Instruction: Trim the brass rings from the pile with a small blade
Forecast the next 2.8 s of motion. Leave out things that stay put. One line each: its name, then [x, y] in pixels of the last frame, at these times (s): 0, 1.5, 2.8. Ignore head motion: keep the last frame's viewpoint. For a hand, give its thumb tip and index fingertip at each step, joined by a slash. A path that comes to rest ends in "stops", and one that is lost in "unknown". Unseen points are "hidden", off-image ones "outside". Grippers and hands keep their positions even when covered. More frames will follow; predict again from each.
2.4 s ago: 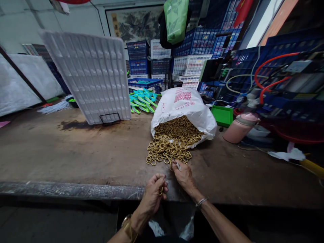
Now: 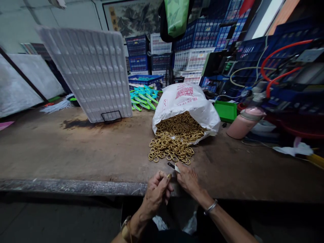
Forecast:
small blade with pale handle: [174, 167] [165, 160] [168, 166]
brass ring: [169, 177] [153, 186] hidden
brass ring: hidden [165, 165] [161, 173]
left hand: [167, 176]/[168, 184] [155, 172]/[156, 177] [161, 172]/[161, 178]
right hand: [180, 172]/[176, 169] [170, 164]/[167, 162] [162, 166]/[164, 173]

